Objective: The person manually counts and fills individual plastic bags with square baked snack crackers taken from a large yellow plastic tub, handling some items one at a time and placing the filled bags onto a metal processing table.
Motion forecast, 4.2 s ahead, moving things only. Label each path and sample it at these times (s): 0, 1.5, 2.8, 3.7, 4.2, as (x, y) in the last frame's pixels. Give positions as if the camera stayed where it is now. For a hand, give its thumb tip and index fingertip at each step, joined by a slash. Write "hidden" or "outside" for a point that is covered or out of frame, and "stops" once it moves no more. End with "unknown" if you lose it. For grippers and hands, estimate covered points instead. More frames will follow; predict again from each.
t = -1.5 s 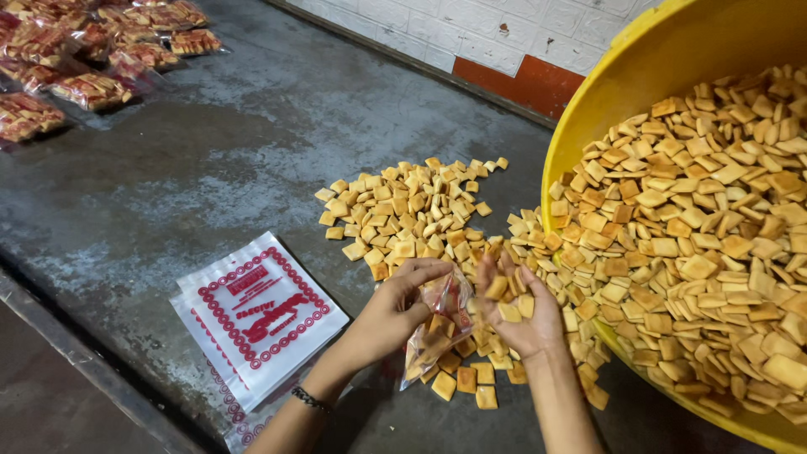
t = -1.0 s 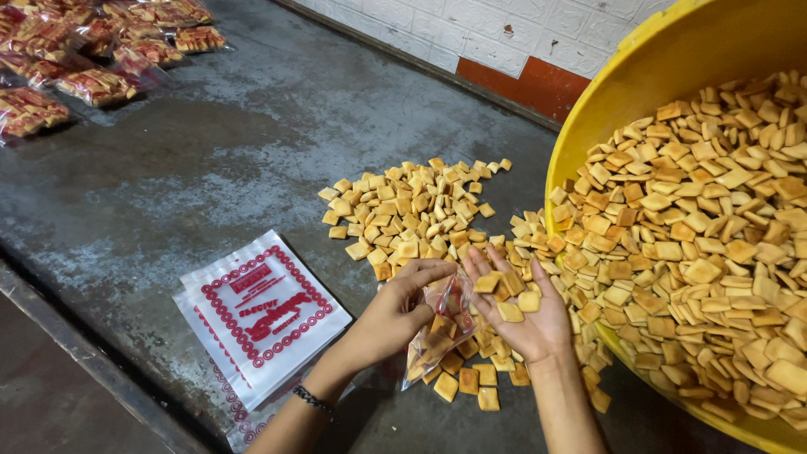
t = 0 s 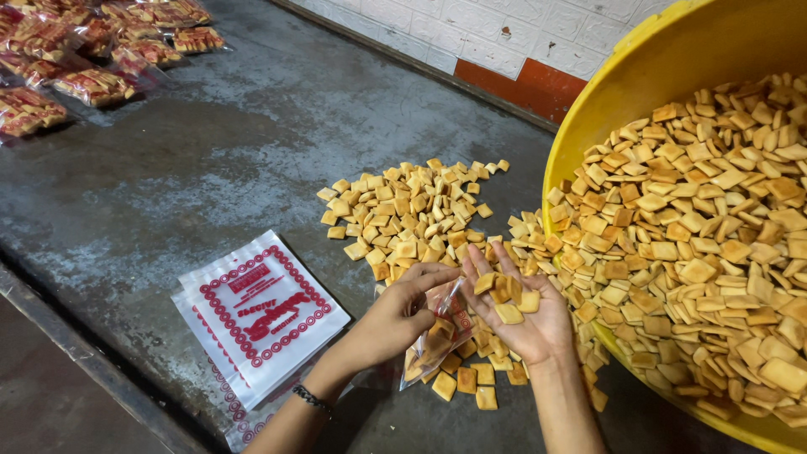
clear plastic bag with red print: (436, 330) (439, 335) (423, 309) (425, 321) (424, 321)
handful of square crackers: (507, 295) (530, 290) hidden hidden hidden
left hand: (429, 324)/(465, 274) (441, 333)/(472, 287) (407, 302)/(430, 245) (419, 313)/(449, 256) (423, 300)/(451, 261)
right hand: (523, 282)/(495, 249) (550, 274)/(539, 270) (481, 292)/(483, 309) (542, 272)/(522, 251) (469, 336)/(482, 327)

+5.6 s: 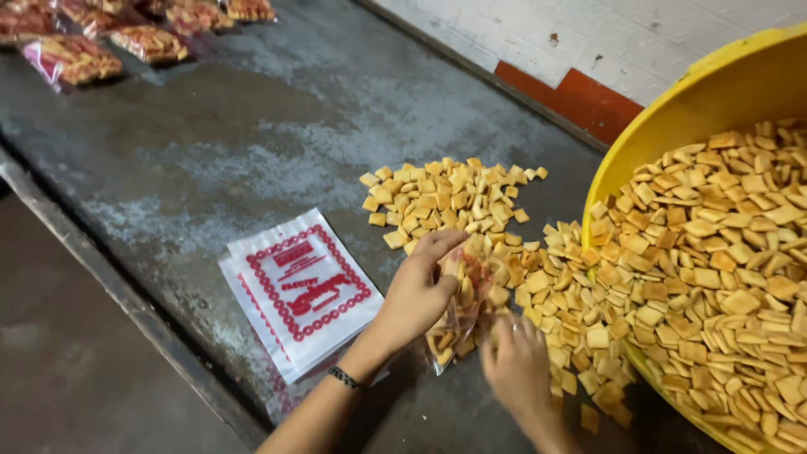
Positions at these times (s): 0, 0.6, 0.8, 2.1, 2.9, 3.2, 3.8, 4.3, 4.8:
clear plastic bag with red print: (459, 306) (458, 306) (462, 305) (488, 353) (441, 293) (441, 294) (444, 293) (477, 335) (469, 337)
handful of square crackers: hidden (556, 291) (558, 290) (521, 321) hidden hidden hidden hidden hidden
handful of square crackers: hidden hidden hidden hidden hidden (526, 290) (507, 289) (554, 275) hidden
left hand: (448, 285)/(468, 242) (444, 298)/(471, 249) (443, 299)/(476, 250) (495, 355)/(519, 291) (408, 273)/(438, 230) (406, 277)/(437, 232) (406, 282)/(440, 236) (460, 332)/(497, 273) (455, 330)/(489, 278)
right hand: (489, 344)/(493, 341) (568, 268)/(554, 263) (573, 261)/(548, 238) (582, 281)/(571, 285) (472, 302)/(478, 288) (560, 272)/(524, 256) (560, 276)/(515, 257) (594, 251)/(575, 234) (574, 286)/(549, 271)

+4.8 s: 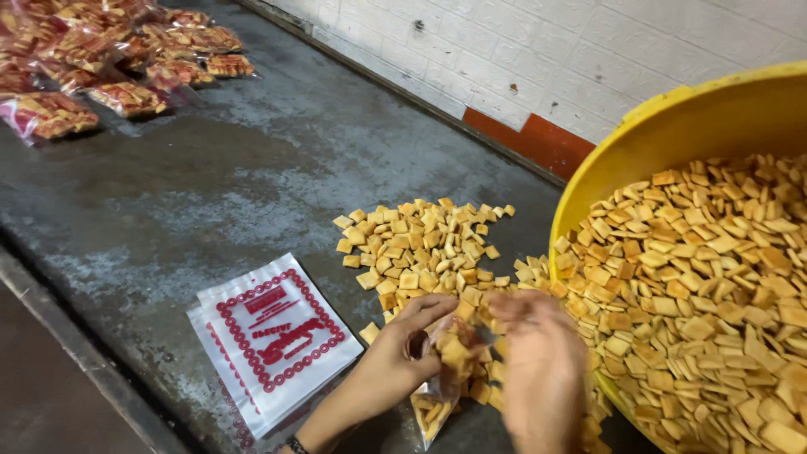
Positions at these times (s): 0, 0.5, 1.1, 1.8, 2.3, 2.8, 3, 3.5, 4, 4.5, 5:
clear plastic bag with red print: (446, 375) (441, 350) (467, 337) (448, 340) (440, 297) (437, 303) (447, 330) (205, 156) (168, 118) stops
clear plastic bag with red print: hidden hidden hidden hidden hidden hidden hidden (287, 331) (283, 323) (282, 317) (356, 238)
left hand: (432, 368)/(463, 314) (416, 317)/(429, 266) (473, 376)/(464, 335) (451, 334)/(456, 336) (414, 300)/(403, 315) (405, 321)/(430, 305) (415, 354)/(441, 319) (276, 260)/(274, 268) (302, 359)/(294, 346) (279, 311)/(259, 329) (370, 273)/(372, 268)
right hand: (540, 319)/(516, 305) (482, 326)/(485, 323) (524, 304)/(488, 305) (467, 338)/(462, 334) (492, 316)/(478, 321) (473, 312)/(455, 312) (473, 318)/(457, 321) (494, 305)/(475, 303) (430, 325)/(432, 314) (436, 332)/(435, 324) (477, 329)/(463, 323)

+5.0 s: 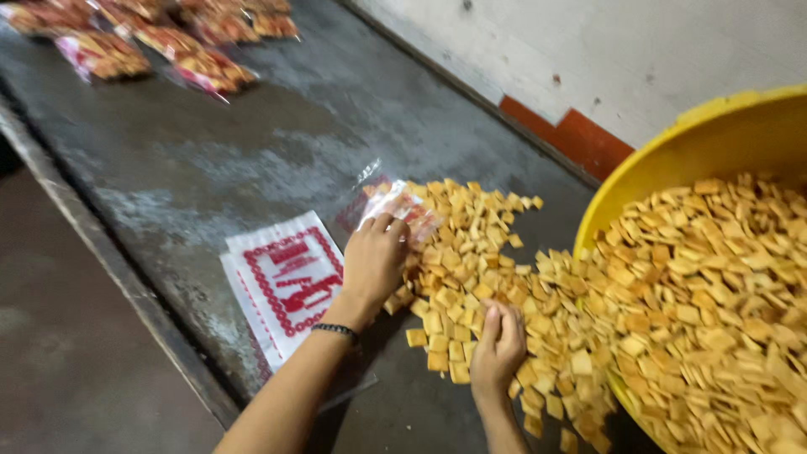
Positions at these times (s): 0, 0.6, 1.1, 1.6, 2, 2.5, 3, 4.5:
clear plastic bag with red print: (391, 212) (394, 226) (403, 230) (398, 237) (397, 239) (395, 242) (406, 243) (411, 288)
handful of square crackers: hidden (495, 348) (488, 350) (488, 354) (490, 352) (490, 352) (490, 353) (500, 300)
left hand: (399, 249)/(402, 244) (405, 257)/(403, 258) (414, 262)/(407, 265) (405, 280)/(413, 281) (404, 283)/(411, 284) (400, 282)/(414, 284) (402, 280)/(430, 260) (460, 324)/(456, 331)
right hand: (500, 317)/(485, 310) (499, 315)/(487, 320) (516, 319)/(477, 302) (513, 316)/(483, 292) (525, 317)/(478, 294) (524, 315)/(471, 291) (524, 316)/(472, 293) (527, 273)/(518, 284)

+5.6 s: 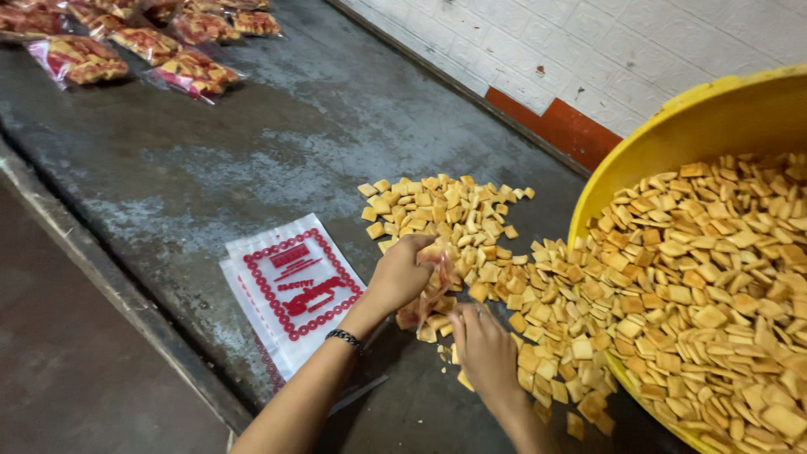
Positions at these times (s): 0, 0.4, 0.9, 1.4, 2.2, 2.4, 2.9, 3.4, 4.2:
clear plastic bag with red print: (429, 285) (436, 289) (440, 296) (441, 311) (453, 306) (450, 303) (450, 303) (453, 302) (432, 275)
handful of square crackers: hidden (509, 318) (512, 321) (482, 291) hidden hidden hidden hidden hidden
handful of square crackers: hidden hidden hidden hidden hidden (515, 293) (500, 305) (515, 302) (501, 315)
left hand: (424, 272)/(435, 244) (427, 276)/(440, 250) (437, 277)/(449, 253) (458, 300)/(472, 277) (454, 286)/(465, 266) (448, 286)/(461, 267) (450, 286)/(460, 267) (448, 289)/(461, 269) (460, 312)/(495, 279)
right hand: (453, 325)/(458, 321) (528, 294)/(513, 295) (554, 297)/(501, 274) (520, 254)/(506, 272) (499, 308)/(490, 290) (529, 285)/(519, 276) (530, 287)/(511, 268) (549, 285)/(524, 254) (508, 286)/(500, 278)

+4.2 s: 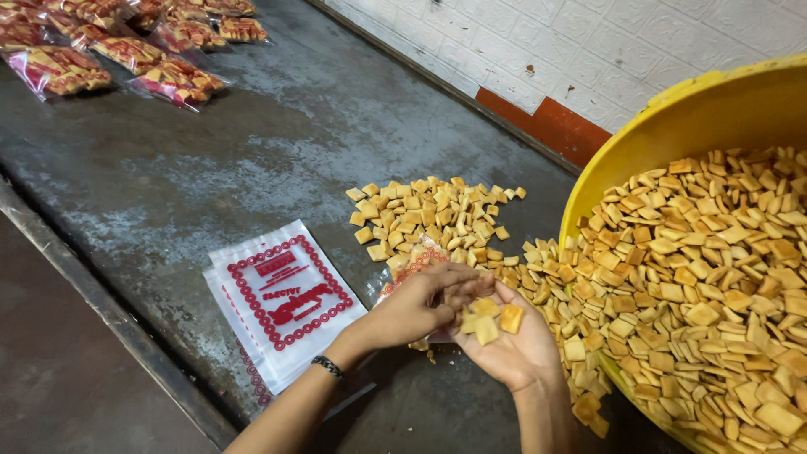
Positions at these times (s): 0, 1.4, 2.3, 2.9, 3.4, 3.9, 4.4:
clear plastic bag with red print: (419, 280) (418, 308) (422, 312) (433, 317) (444, 330) (413, 289) (423, 304)
left hand: (447, 317)/(482, 283) (400, 283)/(429, 258) (409, 289)/(439, 261) (432, 301)/(456, 271) (447, 330)/(470, 288) (387, 272)/(422, 247) (399, 287)/(432, 257)
right hand: (496, 289)/(487, 281) (521, 285)/(504, 279) (519, 280)/(498, 262) (529, 277)/(505, 258) (502, 317)/(500, 301) (427, 332)/(445, 314) (532, 303)/(497, 283)

